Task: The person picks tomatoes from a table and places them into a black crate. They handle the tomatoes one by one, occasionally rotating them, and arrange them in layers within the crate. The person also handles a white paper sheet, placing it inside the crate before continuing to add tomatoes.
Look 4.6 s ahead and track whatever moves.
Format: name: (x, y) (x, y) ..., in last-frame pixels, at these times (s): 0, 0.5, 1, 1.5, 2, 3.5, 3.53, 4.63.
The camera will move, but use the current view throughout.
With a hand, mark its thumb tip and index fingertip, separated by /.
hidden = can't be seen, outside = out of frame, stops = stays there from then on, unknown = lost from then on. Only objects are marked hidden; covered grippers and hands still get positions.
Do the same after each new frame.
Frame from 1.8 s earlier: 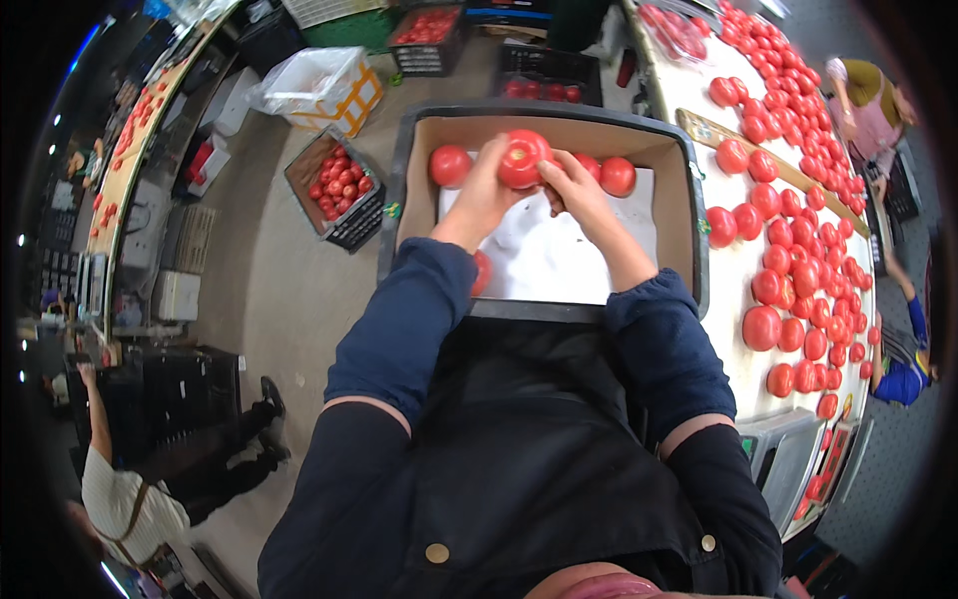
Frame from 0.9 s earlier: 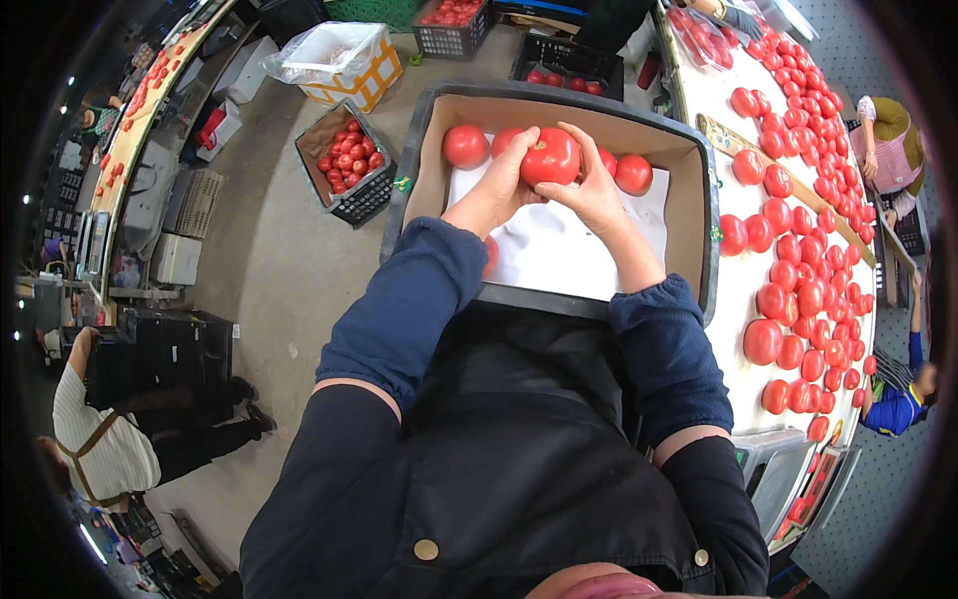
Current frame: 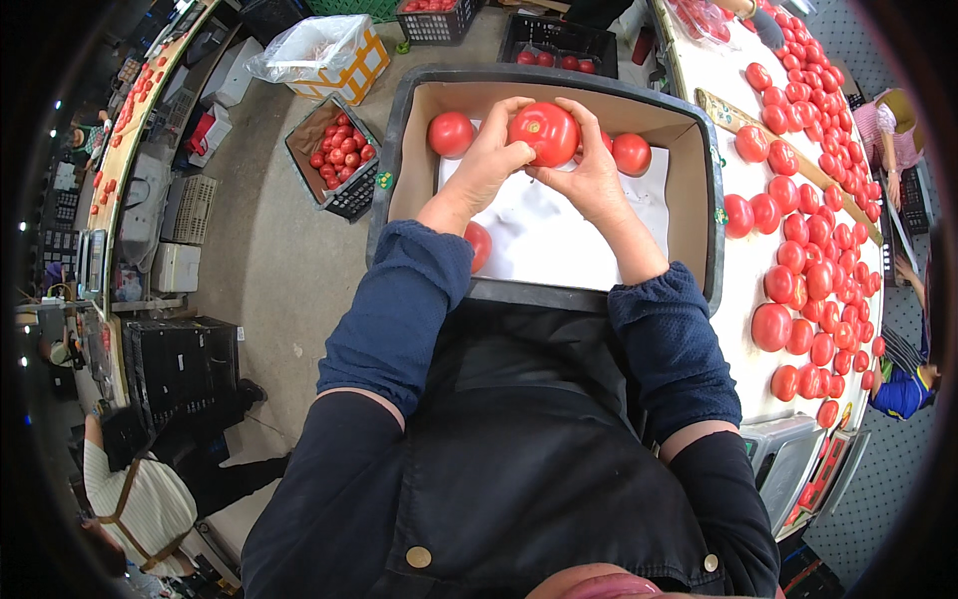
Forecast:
red tomato: (543, 135) (543, 135) (547, 130) (546, 134) (669, 124) hidden hidden hidden
red tomato: (451, 135) (451, 135) (451, 135) (451, 135) (450, 128) (513, 123) (513, 123) (474, 97)
red tomato: (630, 154) (630, 154) (630, 154) (630, 154) (630, 154) (617, 148) (616, 150) (542, 139)
left hand: (530, 149)/(531, 105) (530, 147)/(531, 106) (555, 158)/(535, 98) (554, 153)/(531, 101) (493, 113)/(497, 108) (494, 86)/(536, 104) (495, 87)/(537, 103) (440, 72)/(478, 74)

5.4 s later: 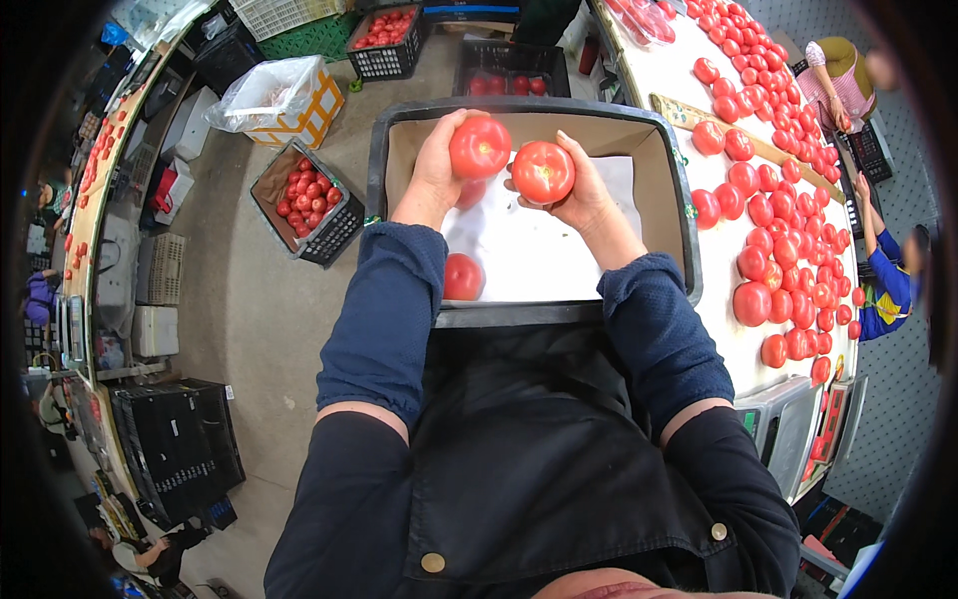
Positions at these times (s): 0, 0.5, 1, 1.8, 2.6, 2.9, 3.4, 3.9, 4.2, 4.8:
red tomato: (479, 147) (492, 180) (500, 161) hidden hidden hidden hidden hidden hidden hidden
red tomato: (542, 172) (542, 178) (537, 206) (770, 77) hidden hidden hidden hidden hidden hidden
red tomato: (469, 190) (469, 190) (469, 190) (469, 190) (515, 155) (534, 142) (530, 163) (520, 164) (464, 122) (460, 126)
red tomato: (461, 277) (461, 277) (461, 277) (461, 277) (461, 277) (461, 277) (461, 277) (461, 277) (457, 278) (530, 161)
left hand: (459, 113)/(482, 116) (508, 154)/(501, 157) (485, 123)/(505, 128) (471, 115)/(486, 119) (428, 112)/(442, 119) (458, 109)/(471, 122) (534, 157)/(535, 142) (523, 147)/(524, 135) (433, 101)/(461, 103) (426, 101)/(447, 99)
right hand: (563, 131)/(527, 146) (546, 139)/(534, 147) (538, 149)/(500, 177) (788, 83)/(770, 79) (463, 185)/(459, 157) (555, 120)/(525, 127) (556, 135)/(526, 144) (547, 142)/(524, 147) (456, 271)/(452, 246) (550, 130)/(509, 147)

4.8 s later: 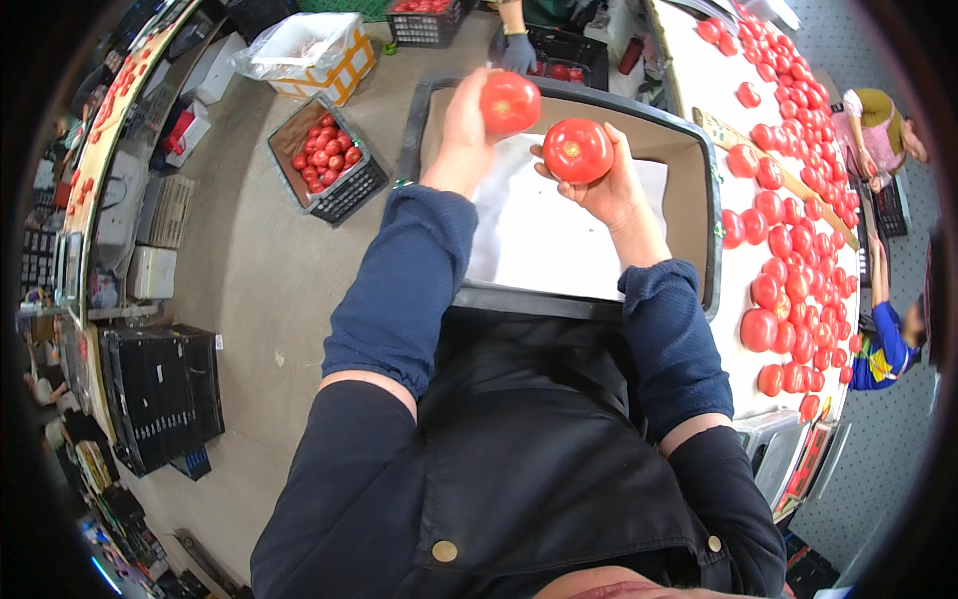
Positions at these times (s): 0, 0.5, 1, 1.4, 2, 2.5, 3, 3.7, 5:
red tomato: (509, 103) (520, 115) (540, 112) (551, 119) (557, 127) (564, 125) (557, 120) (568, 119) (563, 127)
red tomato: (578, 151) (589, 151) (567, 173) (568, 179) (566, 184) (566, 183) (565, 179) (577, 182) (569, 191)
left hand: (478, 72)/(499, 74) (487, 79)/(513, 86) (520, 103)/(532, 82) (541, 114)/(548, 89) (541, 100)/(556, 91) (547, 107)/(560, 95) (517, 82)/(548, 88) (557, 115)/(564, 91) (555, 122)/(566, 98)
right hand: (600, 124)/(554, 133) (607, 127)/(567, 128) (585, 127)/(544, 138) (581, 126)/(544, 139) (580, 129)/(543, 139) (586, 126)/(547, 133) (595, 120)/(550, 122) (614, 127)/(550, 134) (594, 124)/(540, 130)

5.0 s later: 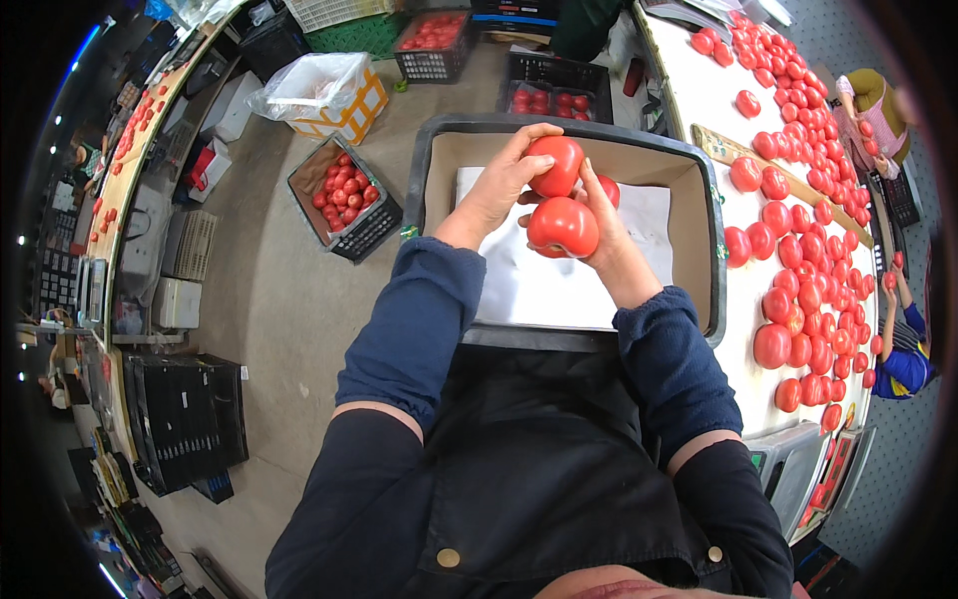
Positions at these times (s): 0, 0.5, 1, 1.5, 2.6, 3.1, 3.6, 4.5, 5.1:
red tomato: (554, 165) (584, 147) hidden hidden hidden hidden hidden hidden hidden
red tomato: (605, 192) (605, 192) (605, 192) (605, 192) (597, 210) (704, 132) hidden hidden hidden
red tomato: (563, 228) (584, 216) (841, 318) hidden hidden hidden hidden hidden hidden
white paper sheet: (560, 267) (560, 267) (560, 267) (560, 267) (560, 267) (560, 267) (562, 243) (553, 237) (463, 214)
left hand: (547, 160)/(558, 135) (516, 125)/(535, 112) (523, 133)/(543, 123) (516, 137)/(529, 140) (601, 250)/(603, 185) (568, 181)/(555, 154) (498, 181)/(470, 179) (505, 210)/(500, 198) (366, 175)/(377, 156)
right hand: (588, 158)/(538, 167) (627, 154)/(568, 156) (855, 331)/(845, 302) (635, 185)/(635, 170) (614, 188)/(587, 203) (730, 133)/(701, 127) (630, 185)/(628, 184) (628, 164)/(624, 161) (641, 162)/(635, 159)

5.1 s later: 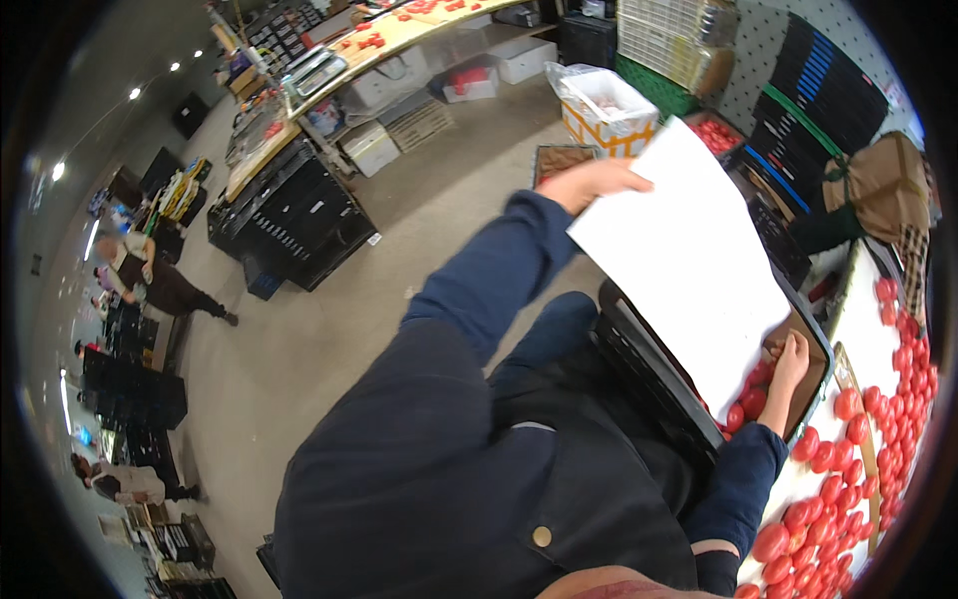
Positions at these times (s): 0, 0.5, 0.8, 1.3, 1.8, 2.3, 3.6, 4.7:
white paper sheet: (689, 262) (599, 203) (539, 237) (479, 284) (462, 310) (469, 304) (606, 171) (717, 274)
left hand: (651, 189)/(659, 185) (508, 207)/(513, 206) (485, 237)/(489, 237) (441, 290)/(443, 285) (431, 310)/(431, 305) (436, 309)/(435, 301) (529, 195)/(546, 195) (653, 222)/(650, 214)
right hand: (791, 336)/(789, 332) (785, 335)/(783, 330) (784, 334)/(783, 331) (775, 334)/(773, 331) (771, 336)/(767, 332) (771, 336)/(767, 333) (772, 333)/(767, 330) (787, 344)/(787, 329)

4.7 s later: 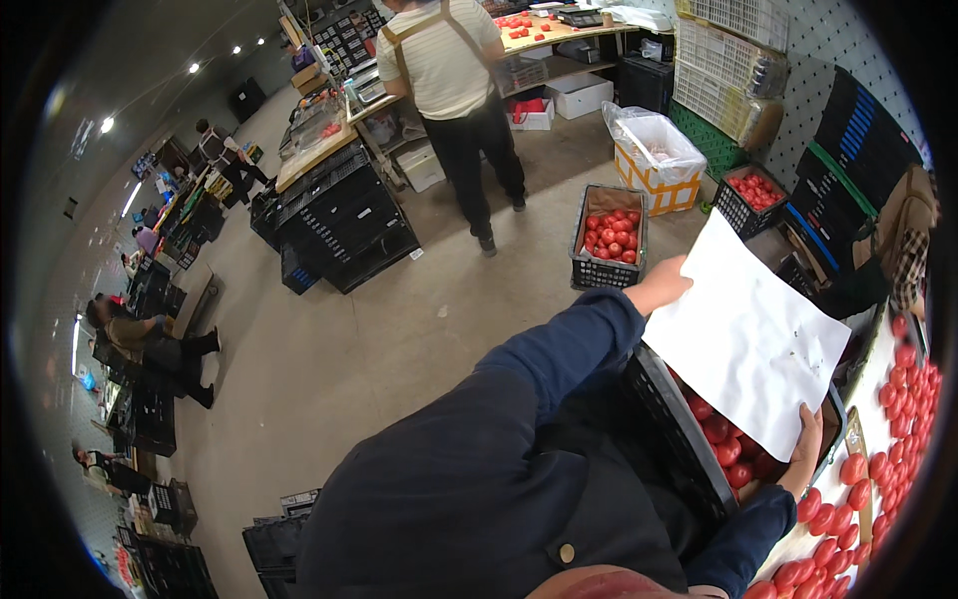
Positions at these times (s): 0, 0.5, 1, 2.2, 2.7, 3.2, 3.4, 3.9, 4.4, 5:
white paper sheet: (748, 332) (803, 308) (782, 312) (777, 293) (776, 298) (775, 300) (773, 301) stops
left hand: (695, 275)/(693, 268) (730, 279)/(737, 289) (751, 318)/(754, 332) (743, 315)/(750, 332) stops
right hand: (804, 408)/(806, 393) (821, 416)/(823, 405) (809, 402)/(811, 393) (803, 396)/(807, 387) stops

